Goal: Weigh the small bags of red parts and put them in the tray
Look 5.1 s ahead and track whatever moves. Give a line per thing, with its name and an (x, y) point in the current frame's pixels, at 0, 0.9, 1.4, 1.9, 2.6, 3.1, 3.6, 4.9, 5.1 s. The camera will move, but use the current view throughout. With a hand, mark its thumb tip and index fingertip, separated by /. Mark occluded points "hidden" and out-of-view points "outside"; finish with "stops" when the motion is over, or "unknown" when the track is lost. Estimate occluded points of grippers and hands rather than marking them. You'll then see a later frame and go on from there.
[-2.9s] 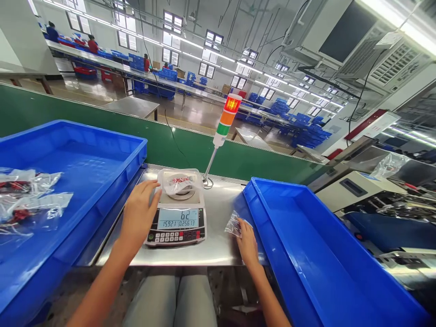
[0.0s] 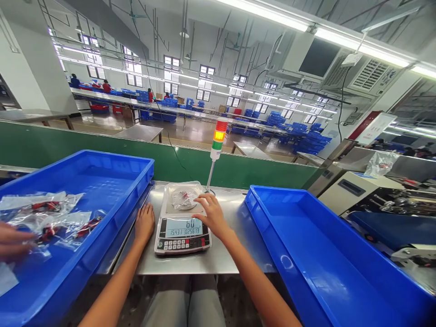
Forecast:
small clear bag of red parts: (185, 198) (185, 196) (188, 199) (188, 199) (188, 199) (250, 144) (217, 170) (189, 185) (189, 185)
right hand: (198, 209)/(197, 201) (193, 184)/(193, 182) (228, 216)/(228, 211) (228, 217)/(229, 211) (199, 209)/(195, 197) (210, 141)/(209, 150) (202, 166)/(206, 173) (220, 220)/(220, 214) (222, 222)/(221, 215)

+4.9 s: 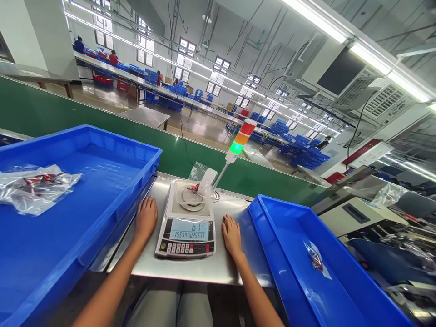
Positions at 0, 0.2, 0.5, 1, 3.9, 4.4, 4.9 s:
small clear bag of red parts: hidden hidden hidden hidden (200, 289) (218, 250) (209, 273)
small clear bag of red parts: hidden hidden hidden hidden (182, 277) (165, 303) (177, 313)
left hand: (155, 206)/(155, 199) (155, 206)/(156, 198) (155, 206)/(155, 199) (154, 205)/(154, 198) (181, 267)/(179, 247) (178, 258)/(184, 267) (199, 266)/(192, 283)
right hand: (224, 223)/(223, 216) (224, 225)/(223, 217) (224, 225)/(223, 217) (225, 228)/(223, 220) (212, 299)/(203, 282) (225, 247)/(226, 257) (227, 256)/(221, 262)

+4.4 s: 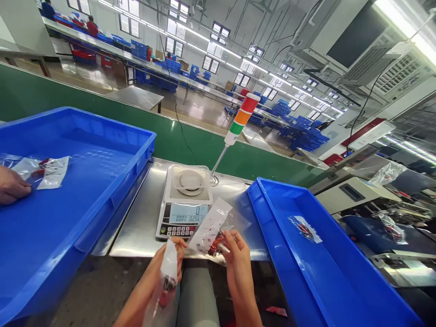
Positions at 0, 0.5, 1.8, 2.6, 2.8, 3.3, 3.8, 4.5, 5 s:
small clear bag of red parts: (217, 232) (208, 253) (194, 173) (194, 173) (194, 173) (194, 173) (194, 173) (198, 147) hidden
small clear bag of red parts: (166, 283) (178, 292) (165, 280) (192, 263) (199, 263) (207, 252) (217, 238) (233, 188) (193, 184)
left hand: (177, 243)/(184, 249) (197, 250)/(192, 263) (168, 243)/(162, 258) (184, 248)/(179, 251) (180, 243)/(174, 252) (195, 245)/(192, 247) (184, 222)/(182, 222) (194, 137)/(192, 138) unknown
right hand: (224, 230)/(225, 239) (226, 239)/(220, 244) (218, 166)/(215, 156) (207, 248)/(203, 265) (215, 243)/(211, 261) (226, 234)/(219, 249) (230, 241)/(224, 236) (247, 187)/(237, 188) (209, 198)/(203, 186)

